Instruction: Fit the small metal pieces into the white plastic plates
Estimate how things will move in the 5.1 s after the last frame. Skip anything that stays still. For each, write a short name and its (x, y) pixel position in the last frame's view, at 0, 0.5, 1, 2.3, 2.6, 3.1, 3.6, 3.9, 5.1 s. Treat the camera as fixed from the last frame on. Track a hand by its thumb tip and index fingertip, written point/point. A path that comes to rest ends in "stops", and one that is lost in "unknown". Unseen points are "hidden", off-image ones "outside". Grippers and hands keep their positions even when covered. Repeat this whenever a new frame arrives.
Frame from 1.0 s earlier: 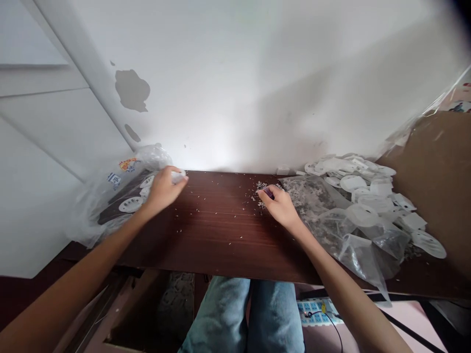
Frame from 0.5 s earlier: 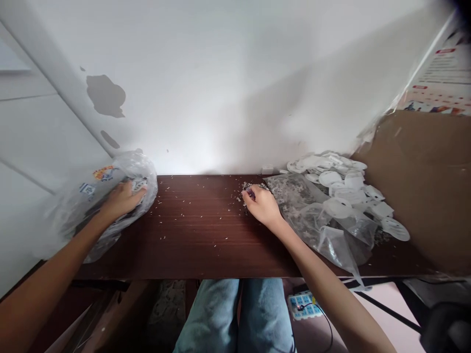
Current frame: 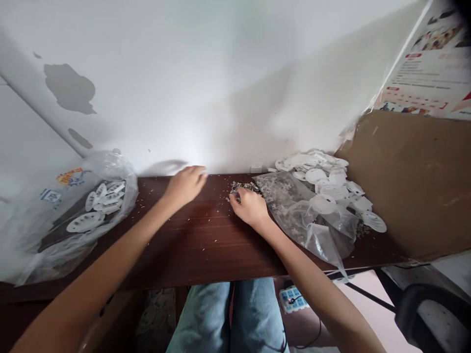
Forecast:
white round plastic plate: (257, 169) hidden hidden (208, 188) (207, 189) (206, 191) (208, 191) (209, 191) (215, 199)
small purple screwdriver: (236, 196) (242, 193) (242, 194) (236, 200) (240, 199) (243, 201) (251, 196) (246, 199) (246, 192)
left hand: (205, 176)/(206, 171) (251, 169)/(259, 166) (256, 173)/(263, 175) (200, 180)/(216, 188) (199, 181)/(215, 188) (193, 181)/(217, 188) (197, 180)/(218, 190) (199, 179)/(219, 190) (212, 184)/(225, 200)
right hand: (233, 195)/(237, 199) (240, 192)/(244, 196) (237, 192)/(242, 196) (233, 201)/(231, 197) (238, 199)/(237, 201) (242, 205)/(238, 205) (251, 198)/(245, 199) (242, 201)/(244, 205) (239, 194)/(244, 196)

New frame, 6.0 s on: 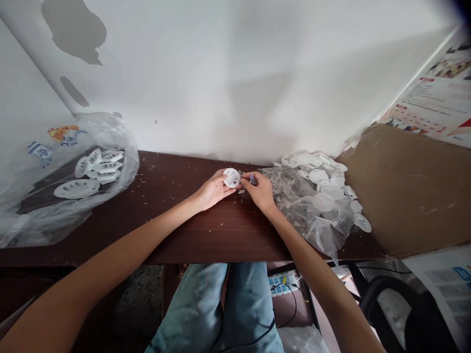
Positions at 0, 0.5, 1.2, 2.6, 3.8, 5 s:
small purple screwdriver: (252, 180) (251, 181) (250, 182) (250, 184) (247, 188) (245, 187)
left hand: (230, 174)/(233, 171) (232, 176)/(234, 171) (233, 178)/(234, 175) (226, 170)/(237, 175) (235, 183)/(234, 185) (236, 177)/(238, 177)
right hand: (244, 179)/(244, 178) (243, 179)/(243, 179) (242, 180)/(243, 182) (241, 179)/(243, 178) (236, 184)/(238, 180) (243, 188)/(239, 178)

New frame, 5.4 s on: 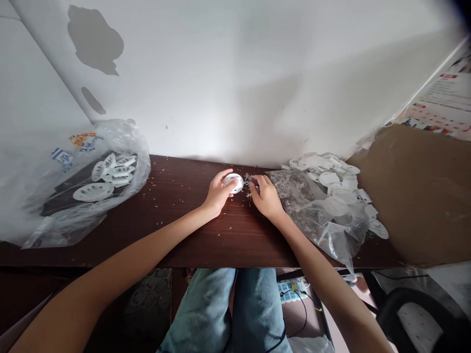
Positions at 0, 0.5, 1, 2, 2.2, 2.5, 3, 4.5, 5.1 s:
small purple screwdriver: (255, 186) (251, 188) (251, 187) (250, 190) (250, 190) (250, 191) (248, 193) (259, 186) (259, 187)
left hand: (239, 180)/(233, 171) (241, 182)/(237, 172) (241, 181)/(237, 173) (236, 185)/(236, 176) (237, 185)/(236, 176) (237, 185)/(236, 176) (237, 186)/(236, 178) (234, 189)/(232, 179) (236, 190)/(235, 179)
right hand: (253, 183)/(249, 180) (247, 185)/(245, 182) (246, 187)/(246, 186) (245, 189)/(246, 188) (245, 189)/(246, 187) (245, 189)/(245, 188) (245, 191)/(246, 190) (256, 183)/(258, 181) (257, 183)/(259, 182)

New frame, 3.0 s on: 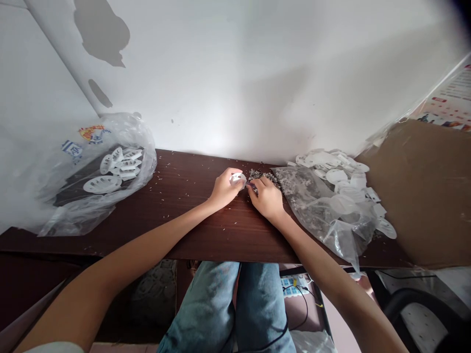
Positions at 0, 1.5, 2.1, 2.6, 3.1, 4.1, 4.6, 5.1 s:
small purple screwdriver: (253, 188) (264, 182) (264, 183) (263, 187) (260, 189) (269, 177) (264, 186) (260, 188)
right hand: (250, 186)/(251, 185) (262, 178)/(263, 176) (262, 178)/(264, 178) (261, 186)/(261, 185) (262, 190)/(260, 189) (264, 180)/(264, 183) (261, 188)/(258, 190) (255, 193)/(253, 188)

